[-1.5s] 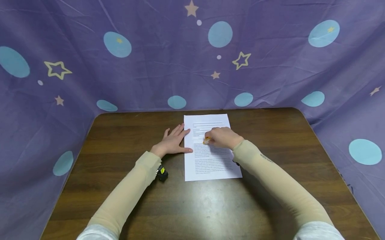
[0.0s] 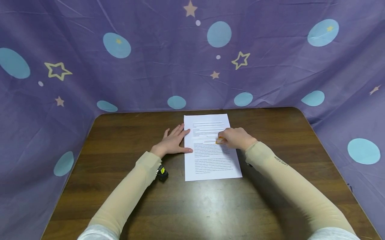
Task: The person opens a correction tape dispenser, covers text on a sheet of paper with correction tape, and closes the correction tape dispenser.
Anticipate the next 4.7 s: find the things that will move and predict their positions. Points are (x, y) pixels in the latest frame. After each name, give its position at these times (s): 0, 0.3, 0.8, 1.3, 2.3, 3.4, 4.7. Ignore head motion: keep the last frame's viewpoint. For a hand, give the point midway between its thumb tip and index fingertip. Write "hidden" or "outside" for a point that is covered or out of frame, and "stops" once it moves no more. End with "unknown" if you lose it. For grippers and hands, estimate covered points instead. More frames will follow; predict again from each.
orange correction tape dispenser: (220, 140) (223, 140) (228, 140) (231, 139) (225, 138) (201, 142) (202, 142)
right hand: (219, 143) (222, 142) (226, 142) (230, 141) (223, 141) (198, 144) (201, 143)

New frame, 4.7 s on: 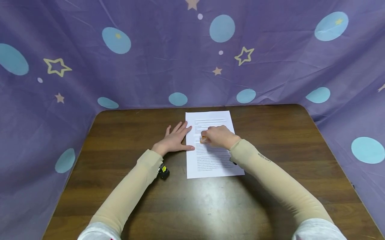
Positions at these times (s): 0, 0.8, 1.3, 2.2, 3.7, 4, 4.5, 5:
orange correction tape dispenser: (204, 139) (211, 137) (212, 138) (208, 140) (229, 139) (233, 139) (235, 139) (227, 137)
right hand: (203, 140) (209, 140) (208, 143) (207, 143) (227, 141) (231, 141) (234, 140) (225, 140)

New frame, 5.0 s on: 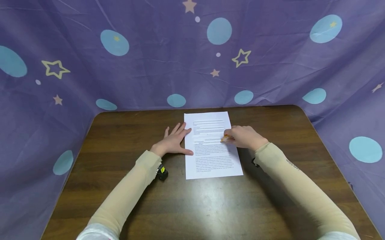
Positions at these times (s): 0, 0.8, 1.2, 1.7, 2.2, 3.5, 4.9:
orange correction tape dispenser: (225, 138) (200, 142) (197, 144) (199, 143) (203, 143) (221, 142) (235, 141)
right hand: (223, 141) (198, 144) (195, 145) (198, 145) (202, 145) (222, 143) (234, 143)

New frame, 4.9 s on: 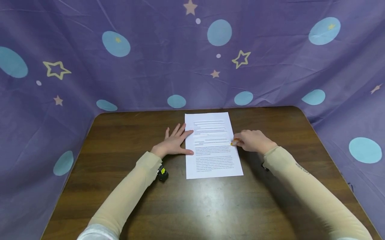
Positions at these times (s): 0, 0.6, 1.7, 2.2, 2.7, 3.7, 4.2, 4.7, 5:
orange correction tape dispenser: (235, 142) (229, 142) (221, 147) (216, 147) (217, 147) (231, 146) (236, 145) (232, 144) (224, 144)
right hand: (234, 143) (228, 145) (218, 150) (214, 150) (215, 150) (230, 147) (234, 147) (232, 146) (222, 147)

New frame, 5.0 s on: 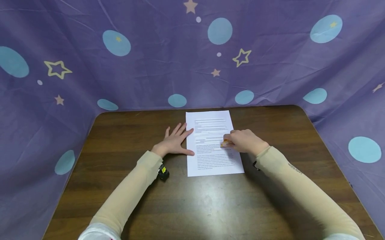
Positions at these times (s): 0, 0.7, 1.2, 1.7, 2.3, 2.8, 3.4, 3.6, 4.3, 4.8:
orange correction tape dispenser: (225, 143) (203, 148) (200, 148) (200, 148) (204, 148) (208, 148) (213, 147) (214, 147) (218, 147) (223, 147)
right hand: (223, 147) (201, 150) (198, 149) (199, 149) (203, 149) (207, 150) (212, 149) (212, 150) (217, 149) (221, 149)

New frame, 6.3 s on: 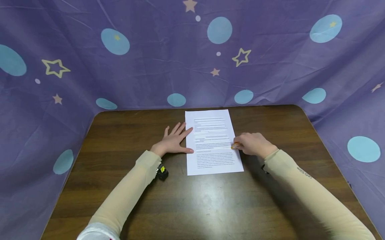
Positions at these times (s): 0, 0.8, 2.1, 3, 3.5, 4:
orange correction tape dispenser: (235, 145) (236, 145) (203, 149) (200, 149) (200, 149) (203, 148)
right hand: (234, 147) (234, 147) (201, 152) (197, 150) (199, 150) (202, 150)

